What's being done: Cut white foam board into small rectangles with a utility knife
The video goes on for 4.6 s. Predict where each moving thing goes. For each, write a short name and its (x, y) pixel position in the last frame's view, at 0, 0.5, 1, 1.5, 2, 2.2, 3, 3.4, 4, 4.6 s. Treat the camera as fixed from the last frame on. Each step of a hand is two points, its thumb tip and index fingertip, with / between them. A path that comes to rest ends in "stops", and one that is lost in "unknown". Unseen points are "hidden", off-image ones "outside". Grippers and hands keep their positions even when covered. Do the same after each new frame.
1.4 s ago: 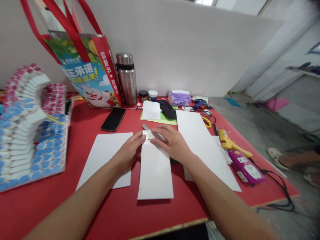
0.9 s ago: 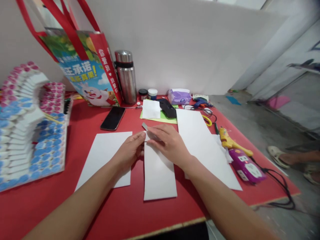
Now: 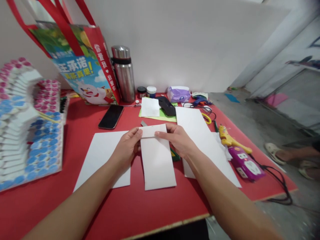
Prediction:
long white foam board rectangle: (158, 159) (161, 157) (162, 153) (151, 125) (150, 125) (148, 125) (149, 140) (147, 143) (153, 145) (154, 146)
small white foam strip: (153, 131) (153, 128) (154, 127) hidden hidden hidden (145, 130) (144, 130) (150, 133) (149, 133)
left hand: (146, 129)/(145, 134) (150, 134)/(146, 132) (149, 134)/(143, 125) (145, 130)/(139, 126) (144, 130)/(141, 124) (143, 129)/(141, 124) (144, 137)/(141, 123) (145, 133)/(140, 126) (147, 131)/(145, 127) (147, 131)/(147, 126)
right hand: (155, 132)/(154, 129) (159, 127)/(157, 123) (156, 132)/(157, 124) (148, 136)/(152, 132) (146, 137)/(151, 133) (144, 140)/(151, 130) (154, 150)/(144, 139) (152, 149)/(147, 140) (155, 139)/(151, 129) (154, 137)/(149, 127)

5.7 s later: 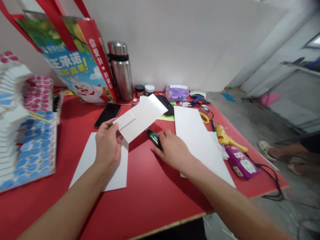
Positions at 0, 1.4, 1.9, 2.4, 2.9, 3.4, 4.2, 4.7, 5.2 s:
long white foam board rectangle: (141, 118) (150, 142) (148, 143) (147, 143) (148, 143) (148, 140) (148, 141) (150, 141) (150, 140)
small white foam strip: (125, 120) (142, 135) (140, 137) (139, 137) (141, 137) (141, 134) (140, 134) (141, 134) (143, 135)
green utility knife: (155, 139) (195, 131) stops
left hand: (121, 121)/(116, 120) (135, 135)/(138, 136) (138, 142)/(137, 138) (134, 143)/(135, 141) (149, 163)/(141, 141) (147, 151)/(140, 137) (132, 135)/(134, 132) (141, 136)/(137, 134) (150, 150)/(143, 133)
right hand: (154, 144)/(160, 139) (146, 147)/(141, 135) (146, 147)/(142, 136) (149, 139)/(141, 136) (149, 138)/(140, 136) (149, 135)/(140, 133) stops

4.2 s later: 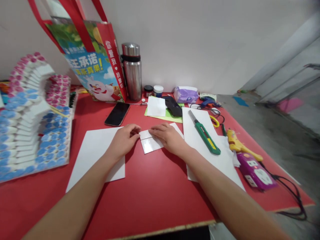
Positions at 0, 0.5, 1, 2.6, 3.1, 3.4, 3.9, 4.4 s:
long white foam board rectangle: (156, 141) (157, 141) (157, 141) (145, 123) (146, 123) (141, 116) stops
small white foam strip: (147, 134) (148, 134) (150, 135) (135, 124) (136, 123) (130, 120) stops
green utility knife: (205, 135) (205, 135) (205, 135) (227, 141) (229, 141) (235, 126) (222, 126) (221, 124)
large white foam board: (202, 142) (202, 142) (202, 142) (202, 142) (205, 147) (201, 137) (182, 138) (180, 128)
left hand: (140, 134)/(142, 131) (148, 136)/(145, 133) (156, 150)/(150, 134) (143, 133)/(138, 122) (148, 133)/(141, 120) (173, 141)/(165, 133) (163, 145)/(157, 132) (183, 149)/(181, 120)
right hand: (156, 134)/(148, 133) (155, 135)/(148, 132) (155, 135)/(147, 132) (216, 125)/(217, 126) (210, 131)/(217, 128) (213, 114)/(219, 115) (206, 112)/(210, 116) (205, 109)/(212, 115)

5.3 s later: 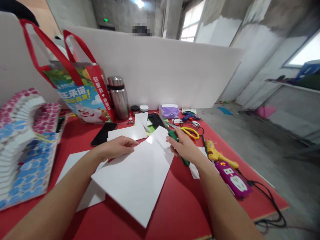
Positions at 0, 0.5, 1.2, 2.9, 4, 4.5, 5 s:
green utility knife: (175, 139) (160, 148) (158, 150) (208, 171) (178, 139) (204, 134) (188, 138)
large white foam board: (138, 172) (137, 172) (137, 173) (137, 180) (130, 153) (128, 143) (170, 156)
small white foam board square: hidden hidden hidden (168, 146) (168, 148) (179, 131) (161, 132)
right hand: (167, 136)/(171, 137) (162, 150)/(156, 140) (159, 151)/(153, 143) (209, 176)/(199, 158) (174, 149)/(178, 143) (190, 130)/(197, 131) (175, 135)/(182, 134)

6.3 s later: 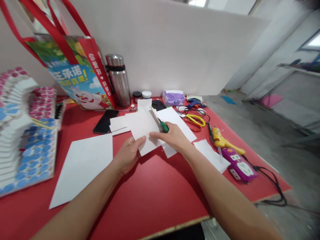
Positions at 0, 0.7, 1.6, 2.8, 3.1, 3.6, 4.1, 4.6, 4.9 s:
green utility knife: (163, 126) (169, 124) (176, 134) stops
small white foam board square: (145, 131) (144, 130) (141, 126) (144, 128) (139, 128) (143, 126) (142, 123) (152, 132) (150, 134)
left hand: (148, 135)/(152, 134) (145, 133)/(149, 130) (147, 133)/(151, 129) (145, 133)/(150, 130) (141, 131)/(146, 126) (141, 132)/(145, 127) (142, 133)/(142, 129) (130, 128)/(124, 113) (140, 130)/(141, 128)
right hand: (150, 133)/(161, 132) (159, 125)/(165, 130) (154, 126)/(154, 131) (169, 120)/(169, 122) (156, 129)/(159, 130) (196, 152)/(194, 150) (223, 190)/(231, 203) (158, 129)/(157, 125) (157, 128)/(156, 129)

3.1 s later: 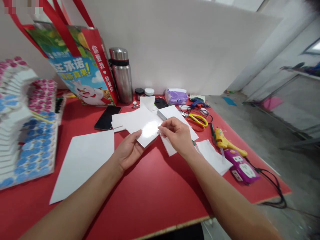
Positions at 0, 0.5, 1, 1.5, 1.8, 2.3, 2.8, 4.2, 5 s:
green utility knife: (167, 121) (167, 121) (167, 121) (167, 121) (167, 121) (167, 121) (167, 121) (182, 134) (185, 134)
small white foam board square: (142, 125) (145, 124) (145, 121) (155, 129) (153, 132) (158, 116) (153, 118) (161, 137) (163, 140)
left hand: (144, 129)/(149, 124) (143, 130)/(148, 125) (146, 130)/(146, 127) (133, 125)/(127, 110) (143, 128)/(144, 125) (141, 125)/(147, 129) (144, 129)/(147, 130) (150, 136)/(147, 140) (153, 139)/(149, 132)
right hand: (160, 127)/(163, 129) (201, 153)/(199, 150) (227, 191)/(234, 205) (162, 127)/(160, 124) (162, 126)/(159, 127) (169, 116)/(168, 127) (157, 124)/(160, 138) (183, 124)/(188, 120) (185, 124)/(185, 130)

